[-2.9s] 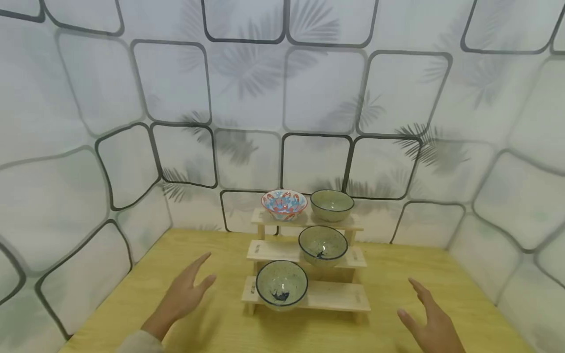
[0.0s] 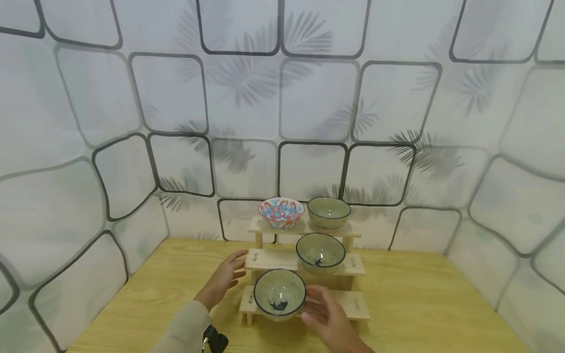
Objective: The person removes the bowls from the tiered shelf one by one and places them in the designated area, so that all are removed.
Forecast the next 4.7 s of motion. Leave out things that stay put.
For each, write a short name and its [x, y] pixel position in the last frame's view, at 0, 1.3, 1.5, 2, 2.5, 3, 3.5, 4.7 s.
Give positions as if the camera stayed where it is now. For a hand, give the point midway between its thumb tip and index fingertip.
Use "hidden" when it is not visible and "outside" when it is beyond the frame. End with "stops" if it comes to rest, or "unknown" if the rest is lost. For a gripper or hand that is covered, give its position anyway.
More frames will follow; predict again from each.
green bowl with dark rim: [280, 294] [279, 295] [279, 295] [280, 296] [278, 300] [273, 309] [268, 322] [264, 332]
right hand: [304, 301] [295, 307] [295, 309] [296, 314] [296, 318] [293, 326] [290, 336] [290, 348]

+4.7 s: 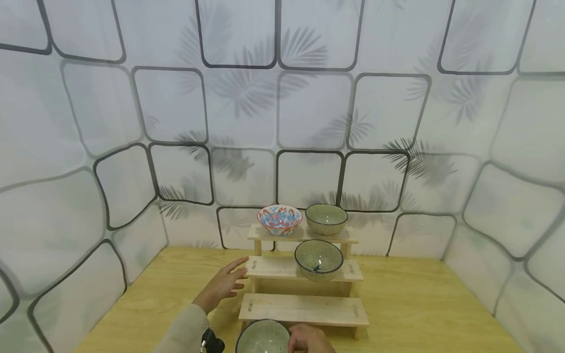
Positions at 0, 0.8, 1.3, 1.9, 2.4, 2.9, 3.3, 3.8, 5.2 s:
right hand: outside [288, 352] [293, 327] [314, 295] [340, 270] [339, 266] [331, 268] [327, 272] [333, 287]

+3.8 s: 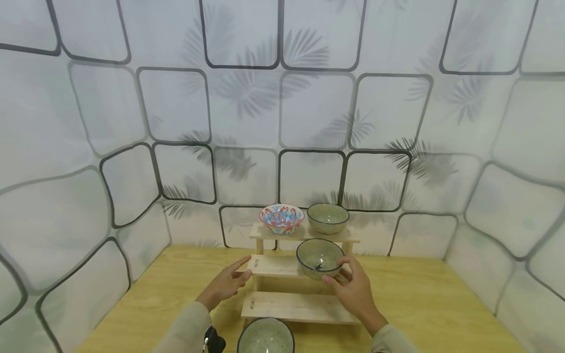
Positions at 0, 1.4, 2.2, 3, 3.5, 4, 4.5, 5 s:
green bowl with dark rim: [320, 258] [323, 268] [323, 287] [323, 312] [324, 327] [325, 336] [324, 339] [322, 340]
right hand: [329, 271] [335, 286] [338, 305] [341, 325] [346, 343] [351, 352] stops

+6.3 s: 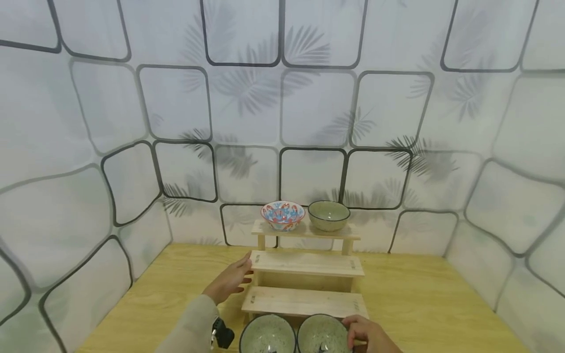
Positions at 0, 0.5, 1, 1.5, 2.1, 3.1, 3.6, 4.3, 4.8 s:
right hand: [350, 351] [346, 348] [350, 310] [354, 282] [355, 255] [349, 222] [344, 218] [335, 222] [333, 223]

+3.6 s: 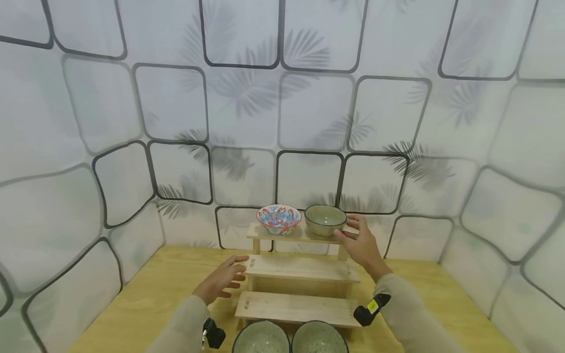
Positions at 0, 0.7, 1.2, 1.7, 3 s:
green bowl with dark rim: [325, 220] [325, 220] [326, 218] [332, 220] [354, 263]
right hand: [341, 222] [331, 226] [330, 227] [337, 230] [365, 282]

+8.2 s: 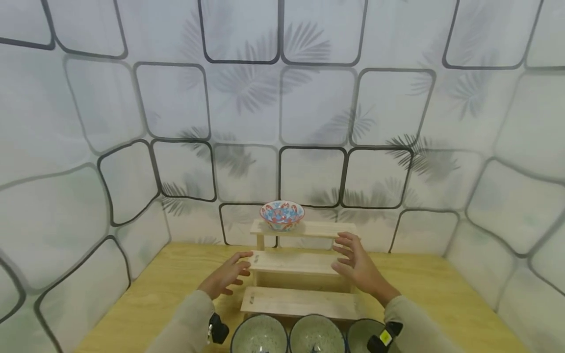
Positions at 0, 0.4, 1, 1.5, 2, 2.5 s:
red and blue patterned bowl: [282, 215] [282, 215] [282, 214] [283, 215] [289, 219] [305, 228]
right hand: [336, 247] [309, 227] [287, 222] [288, 228] [295, 231] [312, 241]

